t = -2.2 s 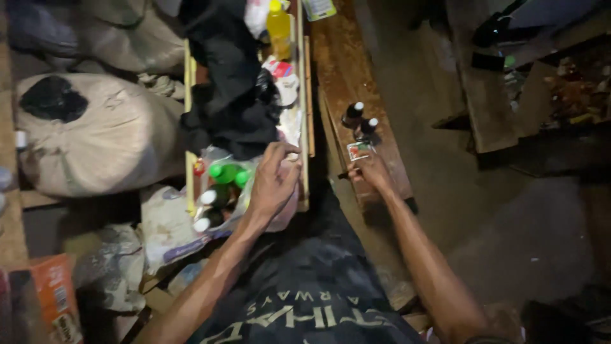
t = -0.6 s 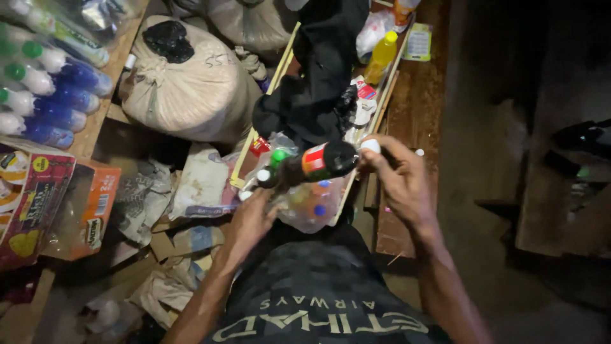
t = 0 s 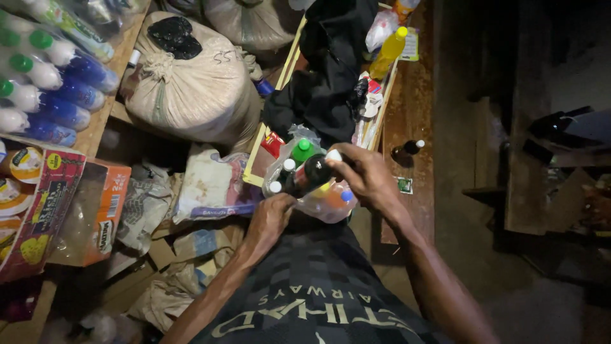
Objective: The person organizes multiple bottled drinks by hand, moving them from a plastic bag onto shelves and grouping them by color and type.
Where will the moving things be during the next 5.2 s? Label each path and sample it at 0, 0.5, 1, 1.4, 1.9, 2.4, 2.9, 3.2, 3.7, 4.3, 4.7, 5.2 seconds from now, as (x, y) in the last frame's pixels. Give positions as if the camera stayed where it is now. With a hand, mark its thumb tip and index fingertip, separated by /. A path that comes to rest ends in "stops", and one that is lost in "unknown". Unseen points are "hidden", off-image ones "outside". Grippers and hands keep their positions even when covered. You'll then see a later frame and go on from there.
dark soda bottle with white cap: (313, 173) (302, 190) (302, 191) (299, 189) (296, 188) (296, 188) (296, 188) (296, 188) (296, 188) (296, 188) hidden hidden
dark soda bottle with white cap: (407, 151) (407, 151) (407, 151) (407, 151) (407, 151) (407, 145) (416, 173) (418, 181) (362, 162) (319, 170) (295, 172) (290, 168)
plastic pack of assorted soda bottles: (310, 182) (309, 178) (311, 176) (318, 183) (320, 176) (320, 176) (320, 176) (320, 176) (313, 184) (306, 185) (301, 181) (297, 178)
left hand: (291, 207)/(295, 201) (290, 205)/(294, 197) (294, 206)/(292, 195) (309, 199)/(308, 186) (406, 173)/(405, 163) (425, 174)/(419, 164) (432, 188)/(426, 183) (378, 212)/(376, 207) (317, 194)/(308, 180) (310, 209)/(303, 194) (299, 191)/(295, 179) (283, 205)/(286, 184)
right hand: (329, 162)/(330, 151) (304, 193)/(298, 180) (309, 196)/(300, 178) (359, 179)/(360, 164) (430, 175)/(431, 169) (426, 147)/(422, 138) (432, 162)/(438, 154) (449, 175)/(452, 170) (429, 166)/(423, 160) (344, 173)/(342, 161) (290, 172)/(295, 161) (287, 161)/(292, 158)

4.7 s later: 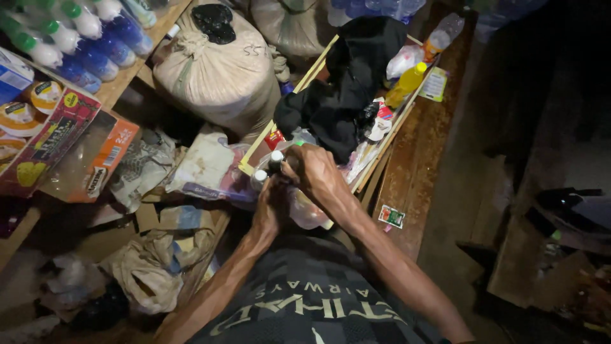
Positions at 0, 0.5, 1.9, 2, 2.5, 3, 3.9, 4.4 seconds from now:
dark soda bottle with white cap: hidden hidden (283, 194) (283, 194) (286, 194) (288, 194) (271, 190) (93, 168)
dark soda bottle with white cap: (291, 172) (287, 168) (295, 181) (297, 181) (297, 180) (295, 177) (275, 169) (86, 121)
plastic pack of assorted soda bottles: (296, 183) (292, 179) (301, 186) (302, 186) (301, 185) (302, 184) (287, 178) (119, 147)
left hand: (289, 190)/(289, 177) (271, 198)/(279, 179) (268, 164)/(263, 149) (267, 160)/(263, 150) (268, 163)/(265, 161) (267, 158)/(264, 163) (236, 151)/(237, 161) outside/(1, 115)
right hand: (283, 165)/(291, 157) (286, 158)/(292, 156) (330, 194)/(342, 204) (325, 196)/(336, 202) (331, 193)/(334, 200) (338, 194)/(340, 206) (331, 180)/(337, 197) (153, 88)/(160, 115)

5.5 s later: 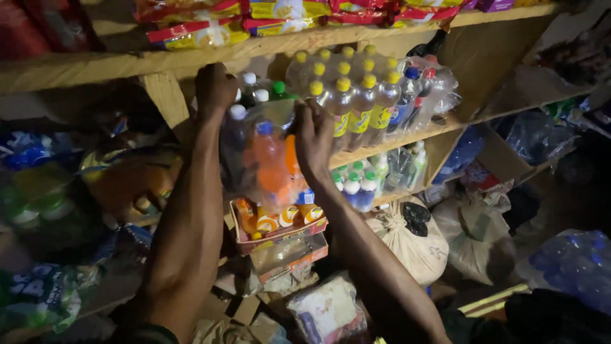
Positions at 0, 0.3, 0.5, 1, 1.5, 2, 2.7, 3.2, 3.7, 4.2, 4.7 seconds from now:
plastic pack of assorted soda bottles: (263, 148) (257, 128) (259, 127) (253, 115) (253, 114) (249, 140) stops
left hand: (231, 76)/(225, 76) (231, 62)/(219, 50) (233, 71)/(217, 65) (276, 156)/(234, 142) (265, 155)/(237, 135) (268, 174)/(242, 150) (321, 343)/(311, 322) (365, 305)/(356, 283) outside/(315, 333) (252, 248)/(244, 248) (250, 232)/(256, 234)
right hand: (304, 108)/(293, 112) (286, 95)/(281, 109) (283, 90)/(278, 104) (287, 146)/(302, 129) (286, 159)/(296, 136) (301, 182)/(307, 163) outside/(381, 343) (391, 308)/(383, 299) outside (351, 235)/(351, 229) (320, 208)/(325, 210)

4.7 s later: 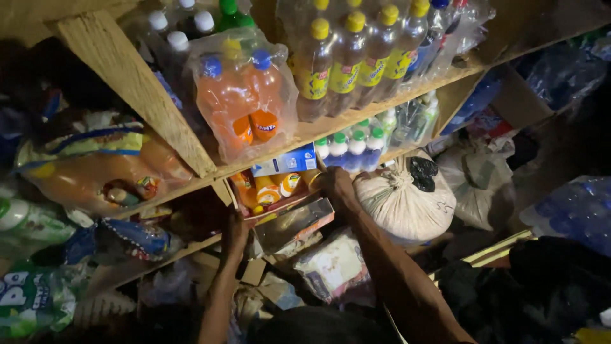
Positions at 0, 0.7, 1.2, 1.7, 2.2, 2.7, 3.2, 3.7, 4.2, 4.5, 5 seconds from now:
yellow drink bottle: outside outside outside outside outside outside outside outside (381, 333) (368, 306) (355, 246)
left hand: (240, 209)/(246, 208) (319, 277)/(322, 269) outside outside outside outside outside outside outside outside/(372, 337) (376, 293)/(361, 267)
right hand: (315, 184)/(320, 184) (391, 323)/(386, 319) outside outside outside outside outside outside outside outside (374, 315)/(378, 273)

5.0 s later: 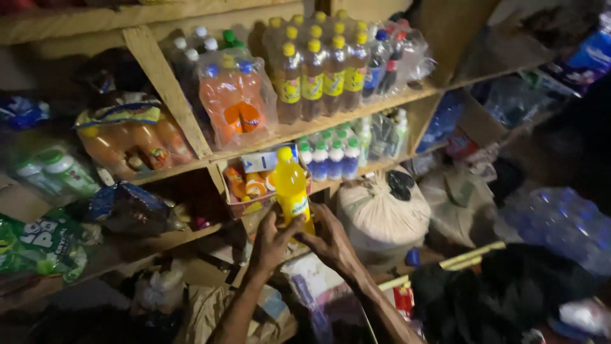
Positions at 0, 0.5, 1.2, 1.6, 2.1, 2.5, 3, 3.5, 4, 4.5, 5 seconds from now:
plastic pack of assorted soda bottles: (227, 94) (227, 94) (227, 94) (227, 94) (227, 94) (227, 94) (227, 94) (227, 94) (227, 94) (227, 94) (211, 77)
yellow drink bottle: (292, 191) (280, 97) (256, 65) (255, 65) (258, 71) (257, 75) (257, 78) (242, 64) (257, 83) (257, 74) (257, 74)
left hand: (301, 220)/(295, 206) (272, 143)/(269, 128) (260, 122)/(250, 101) (259, 129)/(250, 107) (259, 131)/(246, 109) (255, 136)/(243, 114) (231, 136)/(206, 115) (249, 134)/(234, 115) (249, 133)/(231, 111) (228, 128)/(208, 120) (217, 109)/(217, 110)
right hand: (297, 234)/(302, 203) (284, 144)/(287, 123) (251, 93)/(268, 64) (263, 108)/(267, 77) (272, 110)/(270, 92) (264, 124)/(263, 96) (267, 131)/(270, 105) (249, 73)/(245, 45) (243, 62)/(238, 58) (251, 120)/(260, 93) (252, 103)/(257, 93)

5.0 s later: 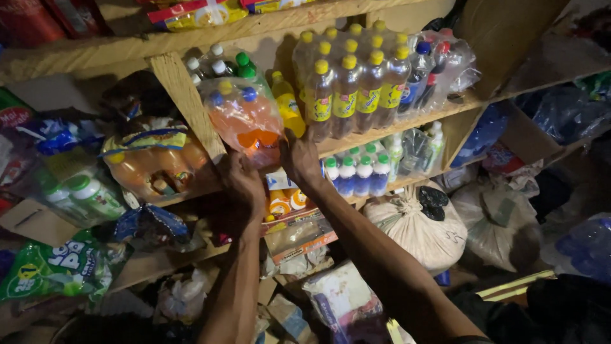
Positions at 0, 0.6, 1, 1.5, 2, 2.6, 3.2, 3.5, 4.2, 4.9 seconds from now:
left hand: (245, 153)/(244, 153) (253, 170)/(236, 162) (282, 223)/(268, 207) (358, 316)/(357, 301) outside outside outside outside outside outside
right hand: (281, 142)/(287, 130) (289, 155)/(299, 135) (336, 224)/(337, 210) (395, 342)/(393, 333) outside outside outside outside outside outside

